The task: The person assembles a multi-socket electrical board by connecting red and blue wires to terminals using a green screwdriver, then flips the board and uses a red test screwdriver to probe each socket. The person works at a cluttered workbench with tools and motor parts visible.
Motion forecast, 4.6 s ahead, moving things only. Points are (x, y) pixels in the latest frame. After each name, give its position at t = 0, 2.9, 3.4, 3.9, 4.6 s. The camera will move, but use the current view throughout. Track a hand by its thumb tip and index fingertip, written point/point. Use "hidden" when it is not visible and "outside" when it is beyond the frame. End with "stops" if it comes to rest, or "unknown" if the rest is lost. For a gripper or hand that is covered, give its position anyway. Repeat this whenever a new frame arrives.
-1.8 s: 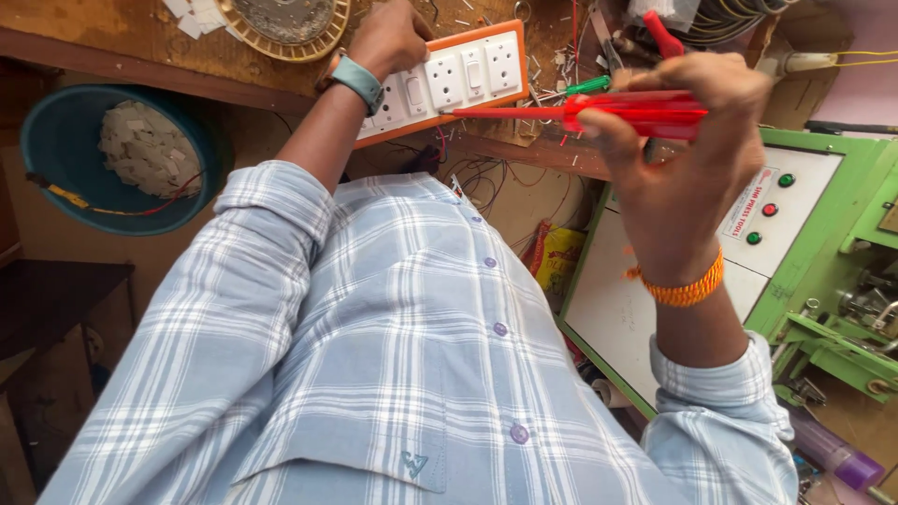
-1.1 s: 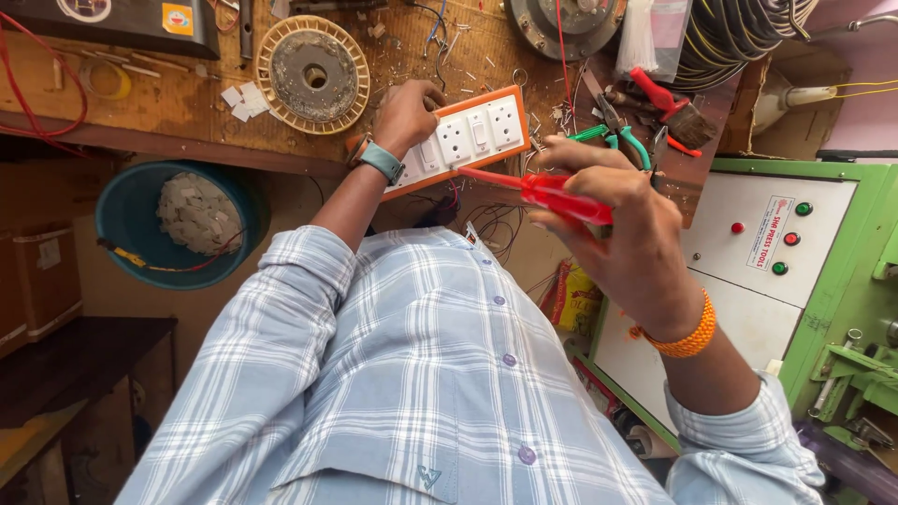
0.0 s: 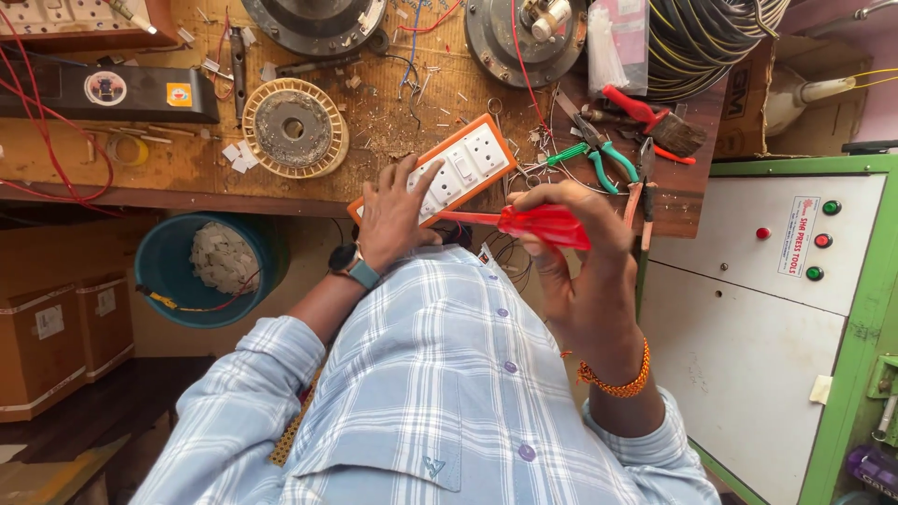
red screwdriver: (530, 224) hidden hidden (751, 235) (598, 172)
left hand: (432, 235)/(433, 163) (422, 106)/(427, 96) (414, 158)/(416, 150) (416, 160)/(421, 152) (426, 160)/(436, 149)

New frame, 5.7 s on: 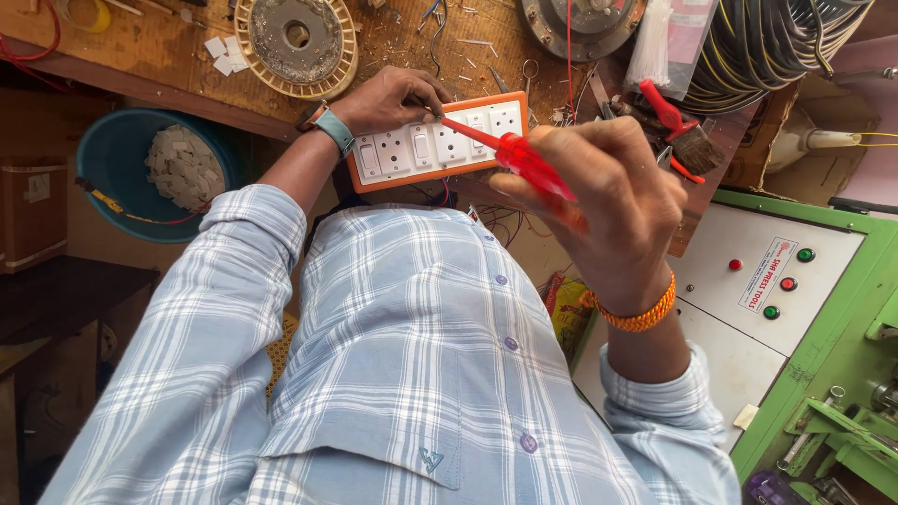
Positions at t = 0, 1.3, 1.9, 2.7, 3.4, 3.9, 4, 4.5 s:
red screwdriver: (516, 154) (568, 121) (596, 126) (587, 102) (561, 105) (538, 152) (546, 155) (545, 149)
left hand: (434, 117)/(444, 117) (441, 111)/(450, 110) (443, 110)/(450, 110) (444, 39)/(447, 22) (438, 115)/(447, 101) (434, 118)/(440, 105) (435, 119)/(437, 105) (437, 117)/(430, 107)
right hand: (507, 165)/(553, 126) (573, 138)/(611, 71) (584, 128)/(635, 62) (583, 114)/(637, 61) (568, 120)/(605, 66) (552, 175)/(584, 136) (546, 166)/(597, 129) (547, 161)/(594, 122)

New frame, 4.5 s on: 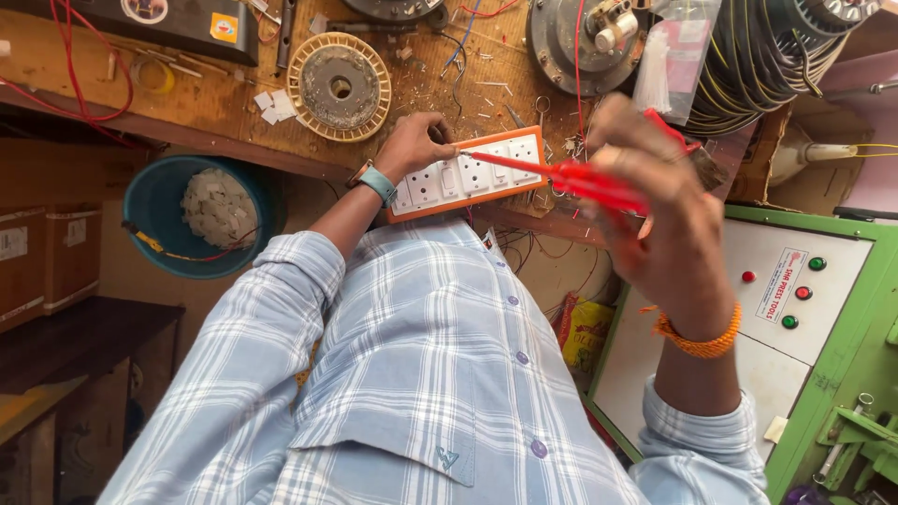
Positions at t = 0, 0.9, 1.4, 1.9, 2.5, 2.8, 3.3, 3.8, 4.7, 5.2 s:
red screwdriver: (572, 177) (564, 182) (569, 170) (580, 157) (569, 152) (550, 168) (584, 162) (566, 172) (575, 168) (574, 175)
left hand: (456, 152)/(449, 143) (458, 147)/(452, 135) (456, 139)/(451, 129) (454, 143)/(447, 139) (448, 141)/(446, 135) (450, 143)/(448, 135) (451, 146)/(442, 136) (447, 154)/(443, 144) (448, 138)/(443, 131) (459, 139)/(466, 127)
right hand: (574, 187)/(616, 152) (565, 199)/(601, 158) (574, 194)/(587, 147) (565, 172)/(605, 112) (562, 169)/(586, 123) (555, 176)/(567, 138) (564, 167)/(611, 108) (569, 189)/(596, 141) (569, 173)/(610, 120) (570, 183)/(590, 143)

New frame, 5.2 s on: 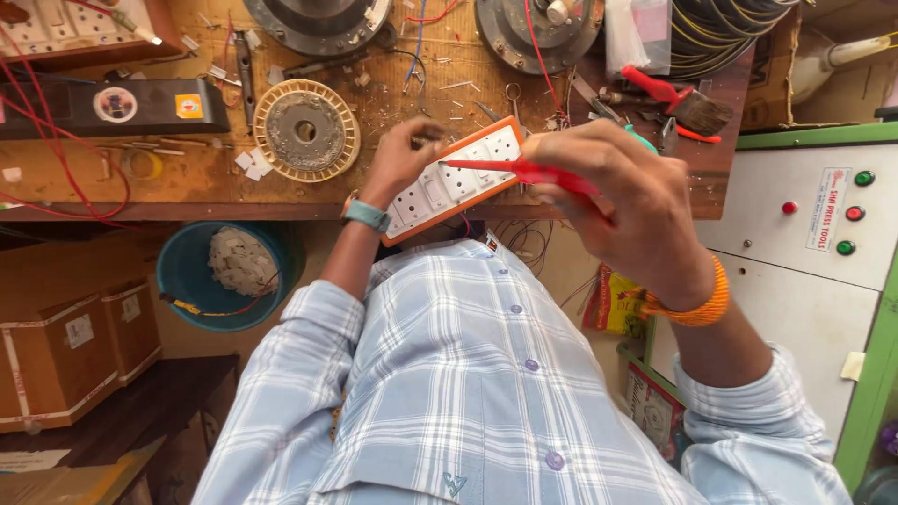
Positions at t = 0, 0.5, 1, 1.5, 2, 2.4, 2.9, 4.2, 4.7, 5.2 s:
red screwdriver: (533, 171) (533, 150) (532, 151) (507, 179) (525, 141) (511, 160) (519, 151) (815, 181) (803, 181) (792, 180)
left hand: (440, 144)/(445, 130) (433, 161)/(434, 151) (436, 158)/(438, 151) (435, 159)/(440, 151) (437, 158)/(440, 150) (436, 157)/(439, 148) (433, 136)/(428, 128) (409, 85)/(405, 79) (403, 79)/(410, 70) (466, 99)/(473, 91)
right hand: (532, 179)/(539, 137) (525, 175)/(551, 129) (520, 164)/(561, 114) (526, 187)/(538, 157) (515, 154)/(539, 106) (510, 178)/(539, 135) (526, 158)/(585, 98) (884, 260)/(878, 225) unknown

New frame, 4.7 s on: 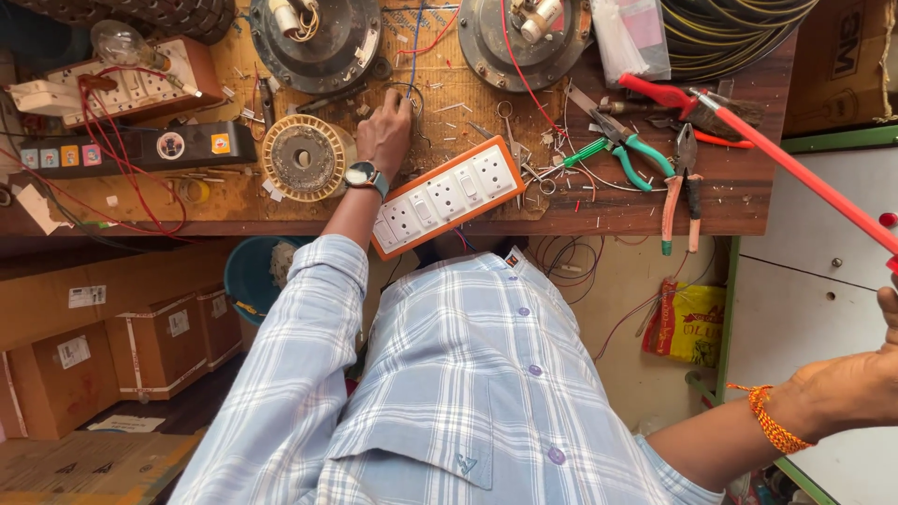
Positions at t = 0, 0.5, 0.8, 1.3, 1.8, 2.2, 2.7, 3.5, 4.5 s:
red screwdriver: (826, 193) (826, 192) (838, 211) (839, 251) (819, 257) (827, 261) (725, 228) (637, 187) (521, 169)
left hand: (397, 106)/(403, 98) (446, 122)/(453, 113) (478, 150)/(479, 142) (477, 165)/(489, 123) (460, 157)/(492, 124) (461, 159)/(507, 121) (482, 162)/(481, 153) (485, 171)/(487, 161) (486, 172)/(494, 161)

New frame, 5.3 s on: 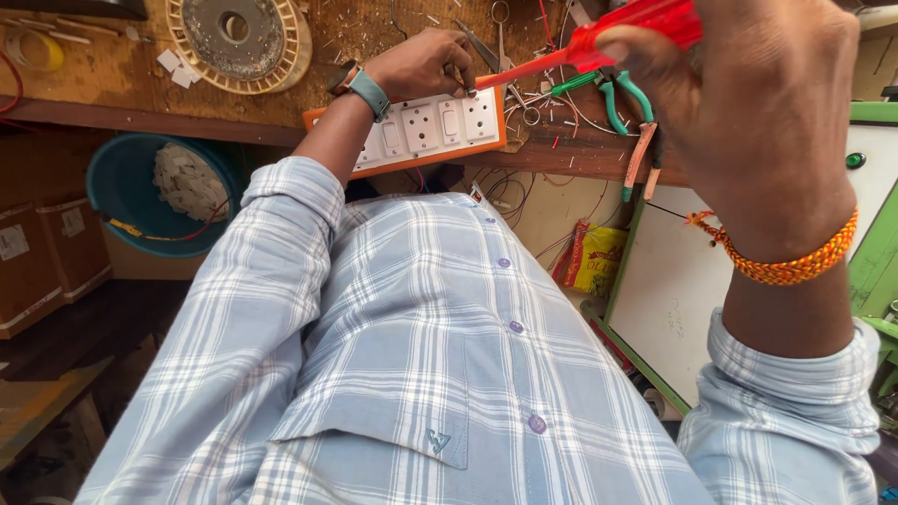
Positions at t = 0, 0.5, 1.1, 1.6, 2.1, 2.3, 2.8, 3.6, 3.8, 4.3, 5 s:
red screwdriver: (596, 48) (599, 49) (616, 78) (652, 71) (640, 101) (633, 97) (635, 71) (623, 81) (626, 83) (624, 94) (590, 89)
left hand: (468, 100)/(477, 88) (472, 96)/(475, 84) (447, 108)/(477, 88) (476, 95)/(483, 84) (474, 97)/(480, 89) (471, 94)/(478, 85) (478, 91)/(486, 84) (477, 89)/(490, 86) (473, 90)/(489, 78) (467, 82)/(483, 74) (462, 85)/(483, 76)
right hand: (626, 56)/(660, 6) (633, 43)/outside (643, 95)/(705, 27) (677, 45)/outside (639, 92)/(725, 30) (648, 100)/(714, 33) (645, 73)/(712, 20) (640, 98)/(723, 27) (634, 76)/(721, 4) (668, 68)/(733, 19) (607, 101)/(647, 39)

